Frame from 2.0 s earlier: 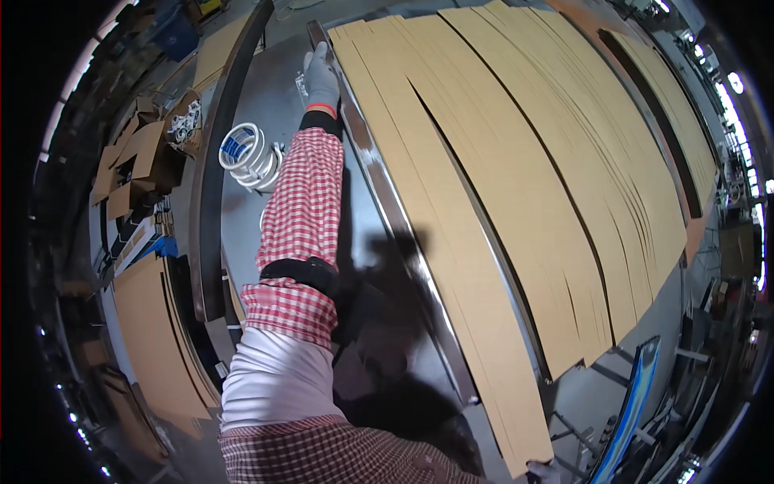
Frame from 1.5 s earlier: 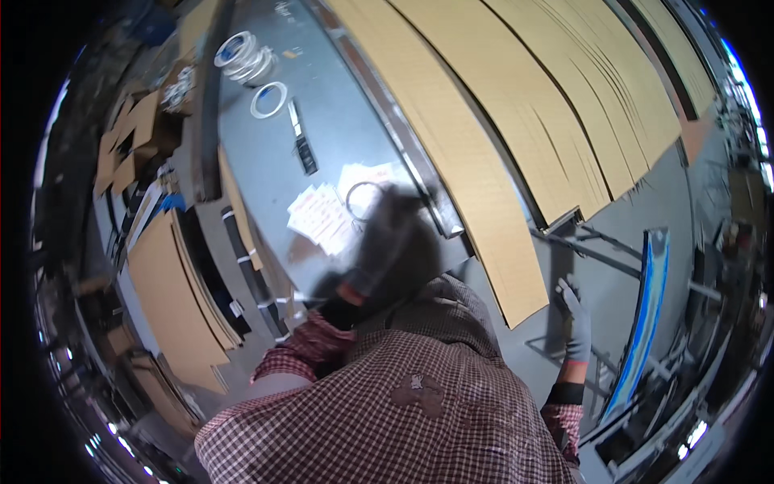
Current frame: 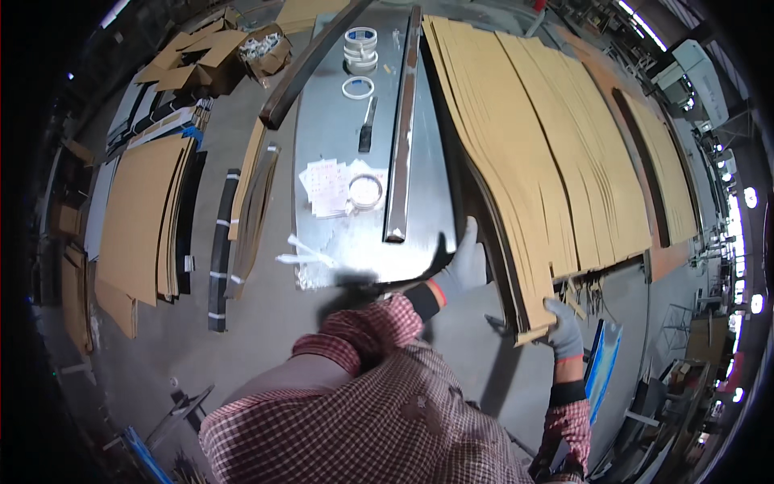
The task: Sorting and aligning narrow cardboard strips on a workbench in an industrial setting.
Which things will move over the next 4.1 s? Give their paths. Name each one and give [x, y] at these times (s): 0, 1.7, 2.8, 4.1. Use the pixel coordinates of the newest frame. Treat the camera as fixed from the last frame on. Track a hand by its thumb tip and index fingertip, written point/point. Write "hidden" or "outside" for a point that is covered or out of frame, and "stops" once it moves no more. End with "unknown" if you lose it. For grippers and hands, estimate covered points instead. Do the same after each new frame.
bundle of long cardboard strips: [502, 181] [467, 218] [443, 327] [455, 314]
left hand: [475, 218]/[512, 237] [424, 132]/[453, 129] [409, 259]/[443, 263] [422, 300]/[443, 294]
right hand: [544, 306]/[531, 296] [496, 457]/[493, 435] outside outside/[478, 474]

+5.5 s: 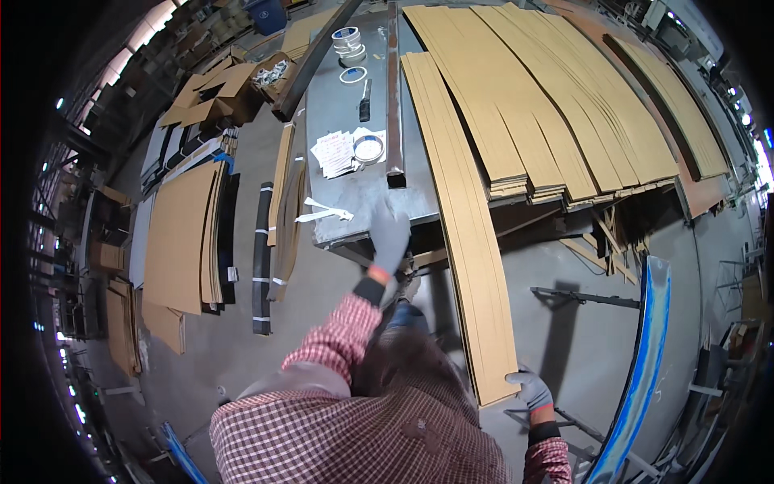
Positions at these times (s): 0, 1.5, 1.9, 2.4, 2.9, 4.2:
bundle of long cardboard strips: [464, 206] [452, 140] [442, 113] [426, 109] stops
bundle of long cardboard strips: [550, 103] [550, 103] [550, 103] [550, 103] [538, 102] [575, 106]
left hand: [397, 212]/[388, 201] [458, 248]/[479, 246] [439, 254]/[426, 233] [429, 215]/[419, 188] [390, 185]/[392, 177] [573, 148]/[576, 157]
right hand: [508, 377]/[494, 363] [506, 286]/[493, 278] [481, 207]/[471, 209] [467, 215]/[468, 207] [589, 181]/[597, 180] [602, 166]/[603, 159]

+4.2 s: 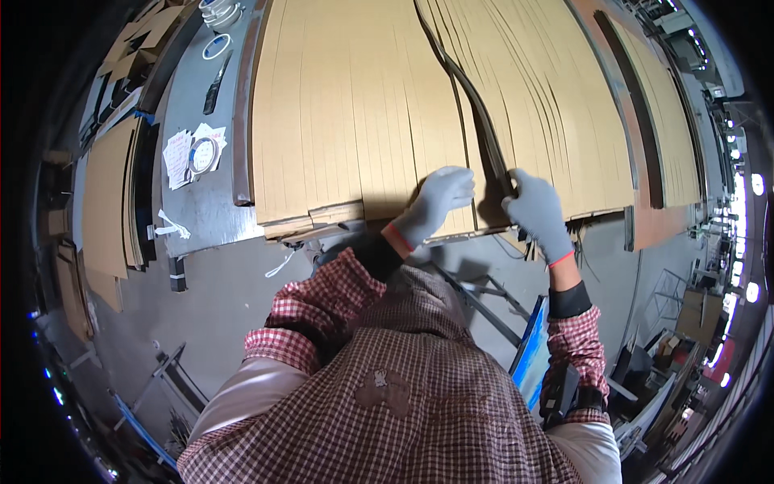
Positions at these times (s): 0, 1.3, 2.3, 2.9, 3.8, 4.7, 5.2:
bundle of long cardboard strips: [496, 103] [386, 85] [277, 80] [280, 86] [293, 73] stops
left hand: [464, 168]/[474, 174] outside outside [302, 109]/[319, 94] [357, 150]/[364, 125] [452, 181]/[460, 177] [559, 181]/[565, 160]
right hand: [508, 198]/[514, 187] [469, 386]/[478, 355] [334, 246]/[351, 224] [304, 235]/[331, 226] [521, 287]/[539, 280] [515, 208]/[522, 198] [613, 220]/[613, 218]

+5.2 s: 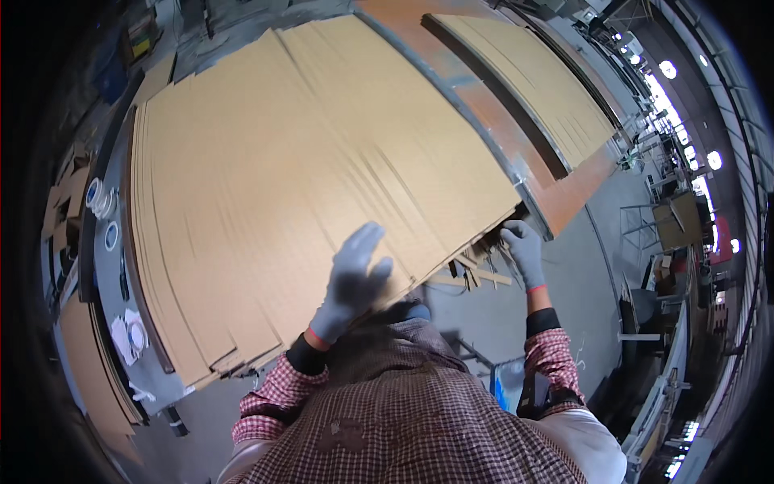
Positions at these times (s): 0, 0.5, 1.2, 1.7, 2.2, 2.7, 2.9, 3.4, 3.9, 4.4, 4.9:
gray square metal tube: [466, 109] [408, 81] [406, 68] [427, 101] [452, 116] [478, 141] stops
left hand: [384, 256]/[379, 230] [380, 230]/[362, 218] [344, 244]/[319, 236] [424, 206]/[406, 188] [457, 245]/[439, 231] [457, 178]/[471, 168] [458, 182]/[469, 177] [450, 187]/[459, 181] stops
right hand: [504, 233]/[505, 229] [429, 130]/[425, 109] [426, 116]/[419, 107] [482, 183]/[471, 175] [488, 189]/[488, 193] [516, 215]/[513, 208] [505, 227]/[503, 216] [490, 224]/[488, 209] [492, 225]/[491, 205] [495, 226]/[490, 207] [490, 225]/[486, 210]

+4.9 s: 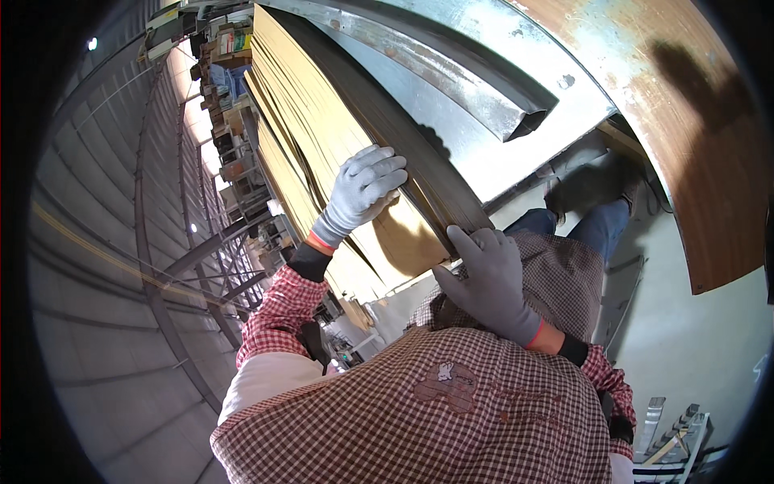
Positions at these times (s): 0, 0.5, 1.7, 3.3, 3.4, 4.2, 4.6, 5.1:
bundle of long cardboard strips: [348, 121] [348, 121] [353, 126] [357, 125] [359, 126] [350, 120] [350, 111] [358, 106]
left hand: [397, 191]/[403, 174] [400, 191]/[403, 174] [398, 191]/[399, 177] [410, 182]/[410, 169] [413, 181]/[413, 167] [432, 215]/[420, 208] [429, 214]/[424, 203] [429, 215]/[427, 203]
right hand: [442, 269]/[456, 229] [442, 271]/[453, 231] [466, 249]/[460, 215] [454, 234]/[462, 220] [452, 235]/[464, 221] [459, 232]/[468, 205] [472, 220]/[479, 191] [489, 212]/[499, 180]

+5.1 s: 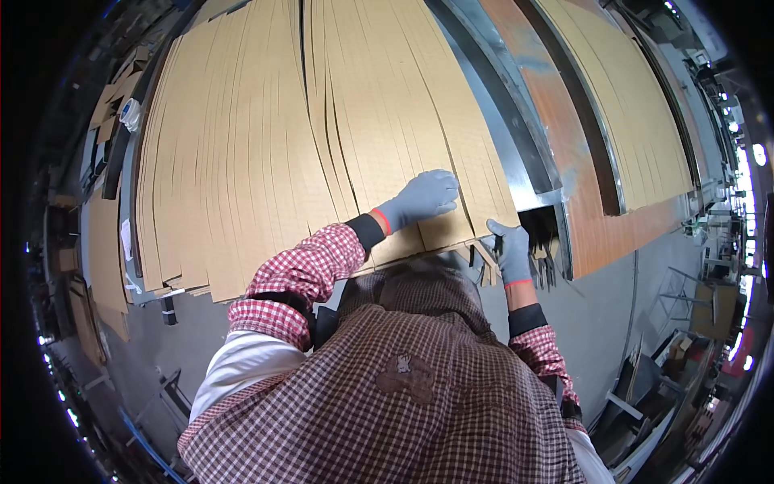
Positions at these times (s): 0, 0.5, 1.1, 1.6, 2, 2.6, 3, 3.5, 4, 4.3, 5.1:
bundle of long cardboard strips: [460, 109] [465, 107] [462, 99] [476, 96] [516, 136] [557, 247] [577, 286] [539, 300] [536, 305] [538, 311] [538, 284]
left hand: [455, 206]/[451, 198] [459, 203]/[459, 196] [458, 145]/[496, 153] [428, 71]/[476, 67] [436, 45]/[479, 42] [491, 126]/[529, 124] [512, 148]/[547, 142] [514, 212]/[542, 215] [508, 225]/[539, 220] [511, 224]/[541, 223] [477, 238]/[491, 231]
right hand: [491, 222]/[494, 209] [523, 214]/[517, 202] [534, 208]/[527, 196] [532, 247]/[534, 228] [583, 341]/[587, 321] [583, 435]/[588, 423] [580, 439]/[580, 430] [588, 436]/[587, 432] [600, 433]/[600, 428] [604, 435]/[605, 430] [622, 437]/[622, 431]

